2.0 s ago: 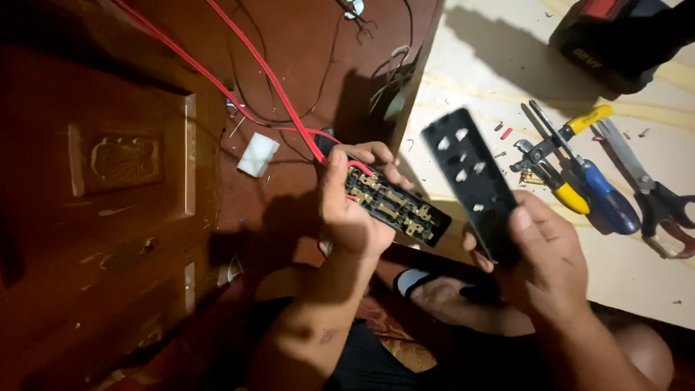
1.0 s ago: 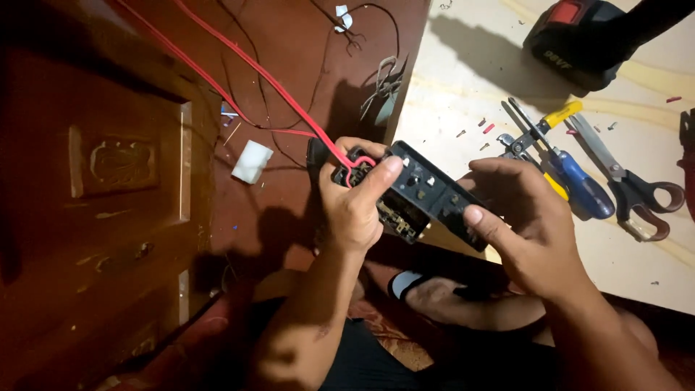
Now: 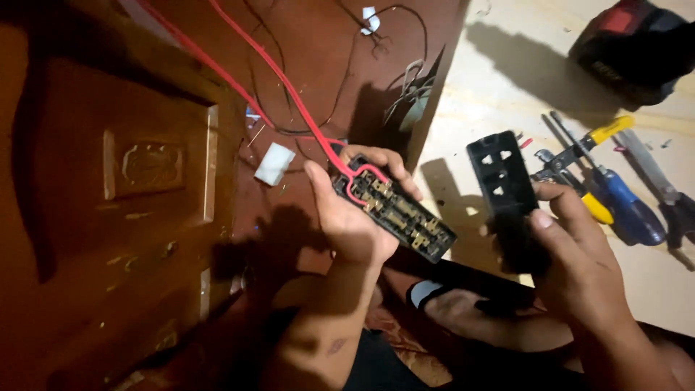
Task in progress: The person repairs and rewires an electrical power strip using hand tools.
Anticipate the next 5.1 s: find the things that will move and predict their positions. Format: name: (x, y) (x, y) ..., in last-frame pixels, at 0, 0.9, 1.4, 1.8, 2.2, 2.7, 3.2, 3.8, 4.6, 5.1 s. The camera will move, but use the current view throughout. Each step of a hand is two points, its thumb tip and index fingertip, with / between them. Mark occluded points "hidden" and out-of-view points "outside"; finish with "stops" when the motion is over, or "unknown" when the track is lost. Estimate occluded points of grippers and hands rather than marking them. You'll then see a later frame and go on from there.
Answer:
black power strip base with red cord: (394, 211) (388, 205) (394, 216) (401, 227) (411, 224) (410, 245) (414, 239) (419, 233) (422, 229) (424, 227)
black power strip socket cover: (509, 201) (505, 191) (539, 194) (524, 197) (537, 198) (528, 194) (513, 185) (538, 193) (532, 205) (524, 191)
left hand: (304, 166)/(374, 161) (302, 170)/(360, 157) (297, 194)/(361, 194) (309, 191)/(371, 188) (317, 182)/(375, 175) (301, 193)/(365, 189) (316, 211)/(393, 234) (320, 189)/(378, 184) (354, 254)/(425, 252) (333, 164)/(397, 163)
right hand: (531, 216)/(517, 194) (501, 216)/(500, 196) (518, 215)/(525, 197) (533, 218)/(512, 193) (561, 216)/(522, 193) (542, 213)/(512, 192) (523, 211)/(502, 195) (543, 214)/(521, 193) (534, 226)/(521, 210) (574, 201)/(507, 192)

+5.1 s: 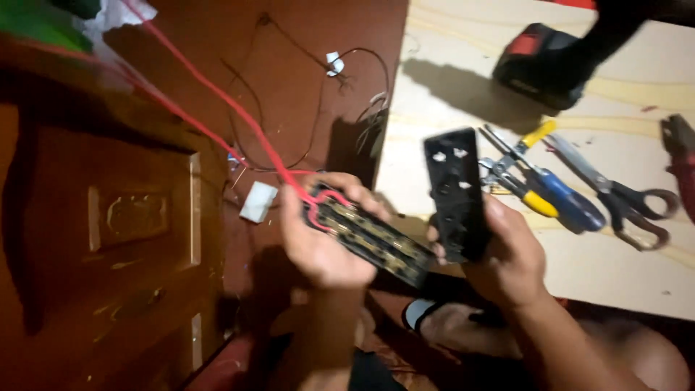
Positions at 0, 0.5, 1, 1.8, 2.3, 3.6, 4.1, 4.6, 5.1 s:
black power strip base with red cord: (367, 235) (358, 223) (352, 219) (363, 236) (362, 244) (362, 205) (371, 210) (392, 214) (403, 217)
black power strip socket cover: (456, 195) (437, 202) (392, 219) (368, 234) (366, 238) (367, 200) (374, 207) (394, 211) (405, 214)
small metal screw: (467, 163) (467, 163) (467, 163) (467, 163) (467, 163) (467, 163) (467, 163) (458, 170) (411, 203)
left hand: (282, 189)/(336, 182) (280, 174)/(332, 175) (256, 184)/(314, 173) (265, 198)/(335, 175) (270, 218)/(349, 193) (345, 172)/(378, 169) (343, 177)/(382, 175) (335, 181)/(406, 183) (354, 182)/(409, 166)
right hand: (495, 199)/(445, 198) (457, 247)/(445, 192) (393, 249)/(430, 203) (372, 269)/(394, 229) (376, 265)/(393, 226) (407, 228)/(400, 233) (477, 184)/(482, 174) (460, 176)/(470, 168) (416, 210)/(425, 202)

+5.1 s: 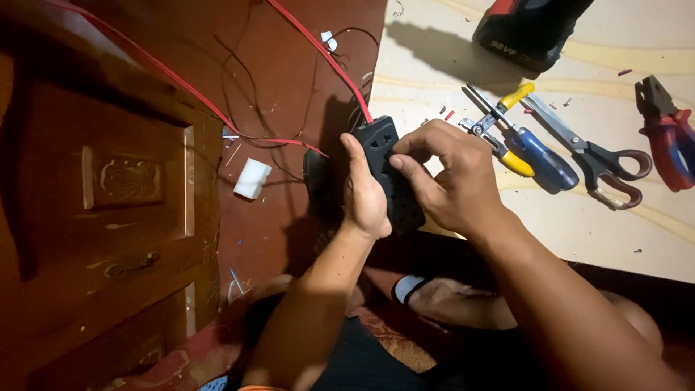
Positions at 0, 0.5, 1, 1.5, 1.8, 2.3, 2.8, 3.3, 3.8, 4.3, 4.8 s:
black power strip base with red cord: (388, 178) (388, 180) (389, 181) (390, 181) (375, 174) (370, 173) (361, 166) (365, 167) (368, 167) (368, 166) (366, 157)
black power strip socket cover: (390, 175) (390, 177) (391, 177) (393, 178) (377, 171) (373, 169) (363, 162) (367, 164) (370, 164) (370, 163) (369, 153)
small metal screw: (391, 155) (383, 159) (384, 160) (390, 158) (370, 152) (362, 151) (352, 146) (361, 149) (364, 148) (361, 147) (363, 139)
small metal screw: (426, 121) (426, 121) (426, 121) (426, 121) (426, 121) (422, 125) (389, 192) (385, 194) (389, 195) (388, 195) (381, 185)
left hand: (340, 143)/(393, 130) (342, 144)/(395, 132) (344, 143)/(397, 130) (347, 141)/(401, 132) (323, 138)/(390, 145) (317, 137)/(383, 145) (306, 139)/(370, 135) (312, 140)/(376, 136) (318, 140)/(379, 139) (312, 136)/(374, 136) (318, 122)/(381, 125)
right hand: (395, 160)/(403, 151) (391, 165)/(390, 153) (394, 165)/(392, 157) (398, 160)/(406, 152) (468, 108)/(468, 100) (428, 127)/(431, 127) (397, 194)/(406, 189) (391, 194)/(402, 194) (395, 197)/(407, 193) (482, 156)/(491, 146) (537, 153)/(551, 122)

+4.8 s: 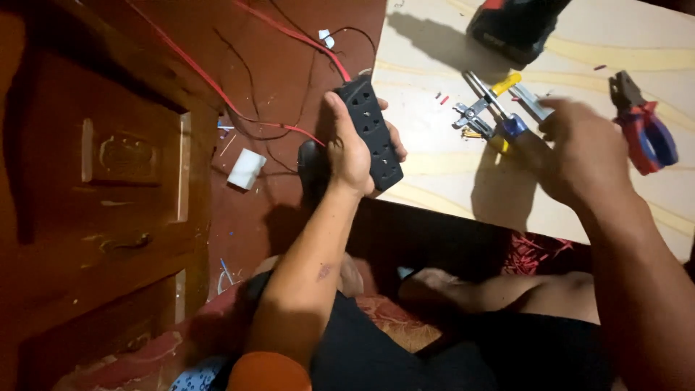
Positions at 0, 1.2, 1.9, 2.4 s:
blue-handled screwdriver: (513, 127) (419, 169) hidden hidden
left hand: (324, 99)/(382, 108) (385, 121)/(390, 105) (391, 121)/(396, 124) (381, 119)/(388, 119)
right hand: (522, 137)/(535, 111) (522, 175)/(524, 123) (520, 164)/(517, 119) (499, 144)/(522, 103)

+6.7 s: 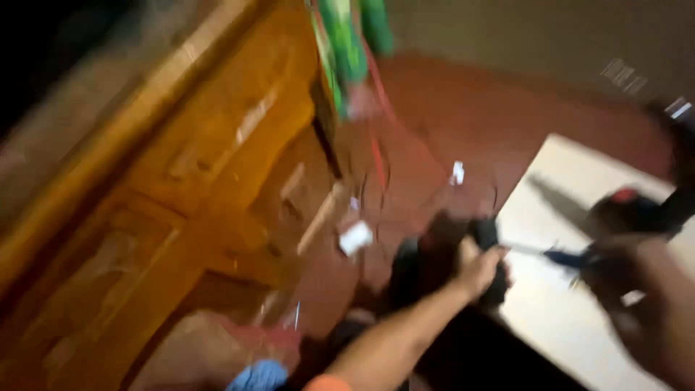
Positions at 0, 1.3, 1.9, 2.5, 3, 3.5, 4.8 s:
black power strip base with red cord: (488, 263) (449, 259) stops
black power strip socket cover: (490, 261) (451, 256) stops
blue-handled screwdriver: (559, 256) (531, 278) (526, 275) (527, 275) stops
left hand: (504, 250)/(501, 253) (458, 243)/(460, 241) stops
right hand: (617, 288)/(626, 261) (537, 295)/(546, 274) (531, 293)/(539, 272) (533, 295)/(541, 273) stops

